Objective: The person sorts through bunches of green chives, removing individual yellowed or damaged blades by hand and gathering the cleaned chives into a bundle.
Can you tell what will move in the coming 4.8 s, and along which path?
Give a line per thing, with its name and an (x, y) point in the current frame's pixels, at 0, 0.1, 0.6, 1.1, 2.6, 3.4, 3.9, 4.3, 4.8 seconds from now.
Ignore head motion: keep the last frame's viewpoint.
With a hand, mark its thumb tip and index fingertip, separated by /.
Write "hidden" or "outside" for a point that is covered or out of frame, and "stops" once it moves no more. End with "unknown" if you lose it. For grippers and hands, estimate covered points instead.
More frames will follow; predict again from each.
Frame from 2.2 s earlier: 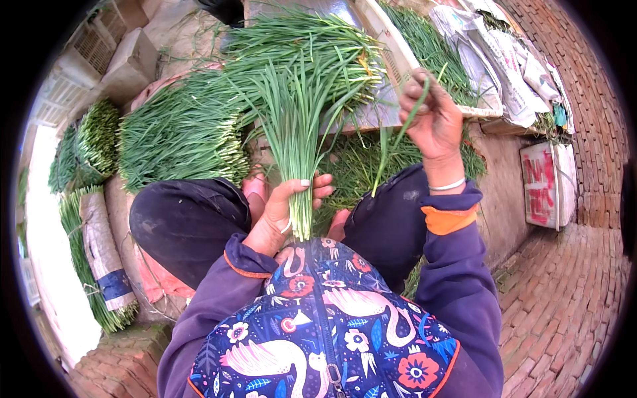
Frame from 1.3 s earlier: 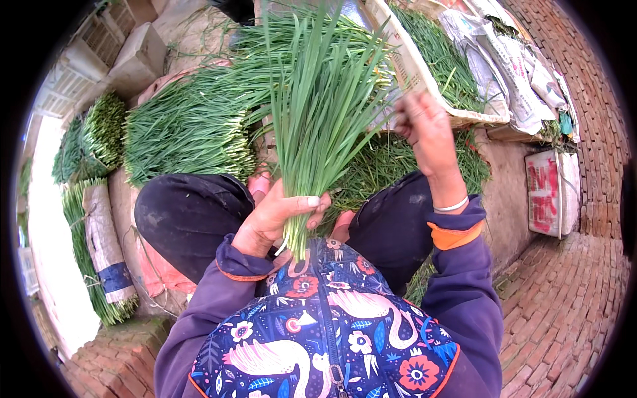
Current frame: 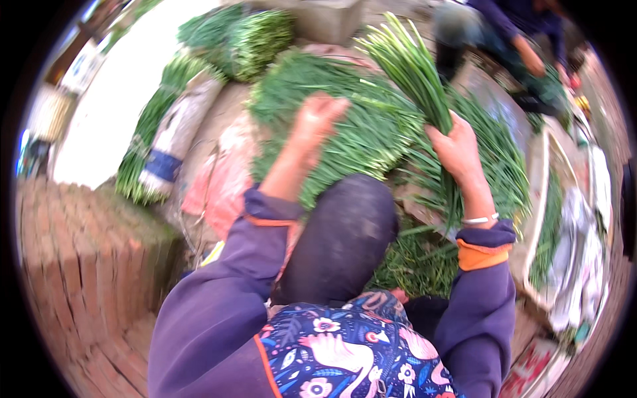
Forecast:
large bunch of green chives: (428, 99) (402, 89) (314, 122) (279, 123) hidden hidden hidden hidden hidden
small bunch of green chives: hidden hidden hidden hidden hidden (564, 256) (465, 221) (466, 228) (461, 226)
left hand: (345, 102)/(335, 98) (373, 125)/(379, 136) (301, 98)/(300, 100) (257, 98)/(243, 114) (454, 296)/(455, 292) (470, 259)/(474, 255) (460, 235)/(458, 228) (456, 243)/(456, 234) (452, 239)/(452, 238)
right hand: (431, 126)/(432, 112) (410, 118)/(410, 110) (379, 166)/(379, 133) (394, 184)/(391, 163) (524, 214)/(530, 208) (548, 287)/(542, 281) (456, 266)/(453, 263) (471, 257)/(473, 252) (467, 241)/(469, 240)

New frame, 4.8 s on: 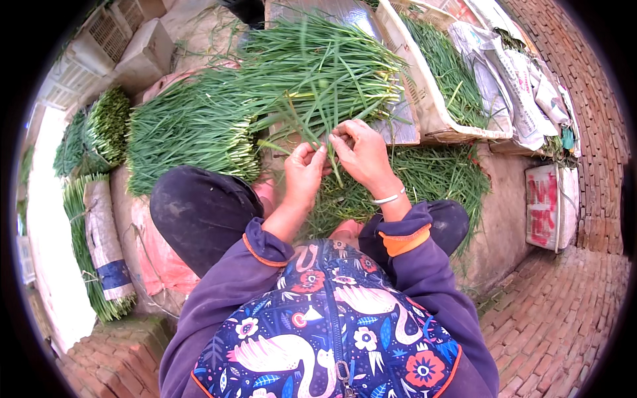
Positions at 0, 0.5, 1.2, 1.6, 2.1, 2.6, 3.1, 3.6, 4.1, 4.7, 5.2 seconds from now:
small bunch of green chives: (320, 131) (313, 135) (312, 135) (305, 145) (273, 137) (292, 80) (225, 120) (226, 125) (305, 108) (312, 136) (315, 131)
single chive stalk: hidden hidden hidden hidden hidden (370, 102) (486, 57) (355, 113) (347, 124) (339, 132) (344, 130)
left hand: (325, 148)/(326, 148) (320, 144)/(322, 142) (317, 145)/(314, 138) (330, 160)/(321, 144) (311, 151)/(308, 141) (310, 87)/(308, 85) (255, 123)/(251, 114) (277, 141)/(269, 120) (284, 136)/(288, 129) (341, 154)/(340, 161) (345, 153)/(341, 156)
right hand: (334, 139)/(338, 136) (370, 184)/(370, 188) (351, 189)/(360, 169) (335, 182)/(342, 181) (396, 106)/(399, 96) (402, 111)/(405, 106) (500, 113)/(497, 105) (365, 152)/(365, 144) (360, 161)/(359, 161) (348, 163)/(344, 164) (357, 196)/(357, 193)

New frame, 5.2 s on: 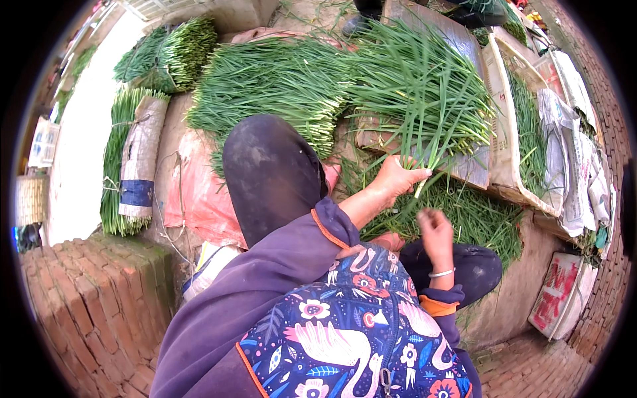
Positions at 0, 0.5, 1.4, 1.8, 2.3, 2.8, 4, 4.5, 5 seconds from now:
small bunch of green chives: (410, 139) (404, 150) (408, 157) (412, 186) (392, 136) (390, 132) (387, 145) (397, 164) (383, 155)
single chive stalk: (436, 149) (430, 157) (434, 162) (544, 201) (417, 119) hidden hidden hidden hidden
left hand: (430, 171)/(424, 171) (422, 177)/(417, 179) (426, 185)/(422, 190) (393, 193)/(403, 171) (412, 146)/(416, 138) (402, 152)/(407, 149) (407, 166)/(414, 167) (417, 184)/(423, 183) (412, 174)/(411, 167)
right hand: (420, 214)/(420, 211) (427, 173)/(426, 176) (431, 179)/(427, 182) (538, 208)/(533, 199) (419, 158)/(426, 153) (489, 138)/(492, 136) (476, 147)/(482, 148) (442, 209)/(443, 209) (418, 235)/(425, 234)

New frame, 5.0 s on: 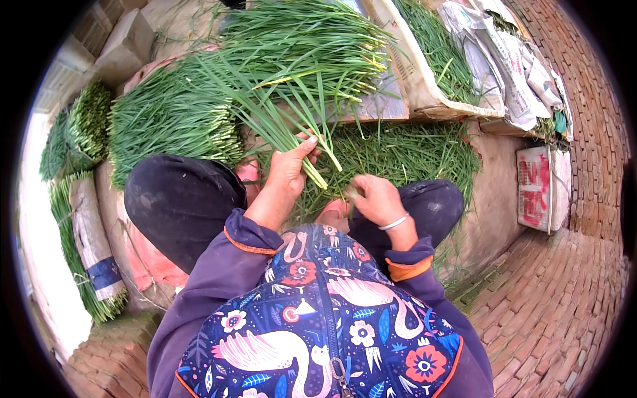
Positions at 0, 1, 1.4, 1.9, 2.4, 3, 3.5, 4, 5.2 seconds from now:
small bunch of green chives: (279, 134) (214, 116) (250, 131) (265, 132) (258, 124) (219, 121) (248, 129) (276, 142) (276, 141)
left hand: (314, 139)/(313, 132) (249, 118)/(261, 104) (286, 138)/(291, 133) (293, 140)/(295, 131) (292, 150)/(299, 129) (257, 128)/(258, 127) (284, 140)/(283, 138) (310, 159)/(304, 156) (310, 154)/(303, 149)
right hand: (350, 195)/(357, 190) (379, 131)/(388, 122) (347, 115)/(355, 114) (340, 193)/(347, 190) (318, 163)/(317, 168) (370, 153)/(374, 148) (380, 112)/(385, 111) (337, 168)/(339, 169) (319, 167)/(320, 172)

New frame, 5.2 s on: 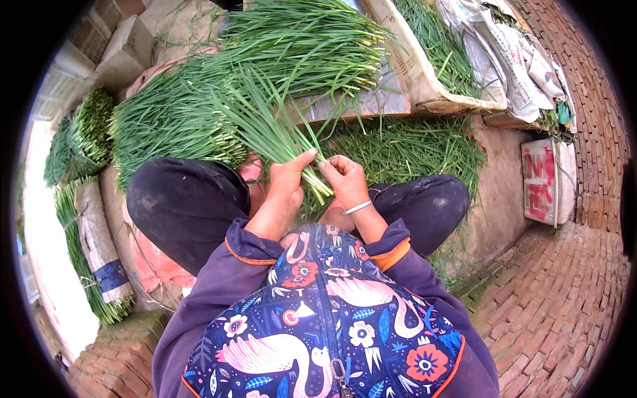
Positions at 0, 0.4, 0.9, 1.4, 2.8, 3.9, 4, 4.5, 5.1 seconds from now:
small bunch of green chives: (279, 139) (246, 130) (270, 137) (268, 140) (271, 142) (297, 140) (290, 137) (271, 145) (275, 138)
left hand: (313, 151)/(305, 146) (279, 139)/(272, 131) (298, 147)/(297, 138) (297, 147)/(297, 144) (305, 158)/(303, 155) (328, 154)/(327, 146) (323, 158)/(321, 149) (302, 155)/(299, 151) (308, 153)/(305, 149)
right hand: (322, 164)/(323, 168) (370, 176)/(377, 168) (350, 102)/(357, 101) (339, 132)/(348, 132) (367, 140)/(372, 141) (345, 176)/(351, 172) (342, 195)/(347, 190) (336, 133)/(342, 132) (356, 92)/(363, 91)

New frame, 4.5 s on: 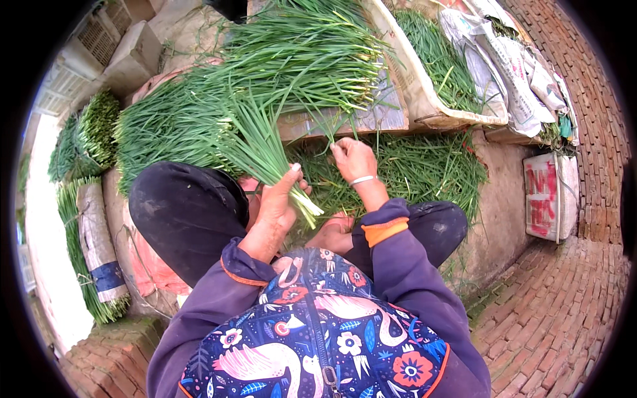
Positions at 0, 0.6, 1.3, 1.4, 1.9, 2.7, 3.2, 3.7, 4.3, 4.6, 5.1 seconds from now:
small bunch of green chives: (267, 159) (271, 153) (275, 159) (274, 159) (254, 150) (273, 158) (273, 156) (267, 156) (275, 159) stops
left hand: (297, 171)/(294, 166) (303, 169)/(301, 165) (307, 181)/(303, 171) (308, 181)/(302, 167) (289, 177)/(287, 149) (305, 174)/(304, 166) (300, 176)/(302, 170) (297, 172)/(295, 162) (307, 176)/(306, 169) stops
right hand: (332, 150)/(339, 149) (353, 108)/(362, 108) (319, 213)/(325, 211) (321, 212)/(330, 210) (362, 87)/(364, 80) (334, 193)/(340, 191) (327, 203)/(331, 202) (369, 92)/(375, 90) (341, 192)/(347, 193) (329, 201)/(331, 203) (330, 205)/(329, 207)

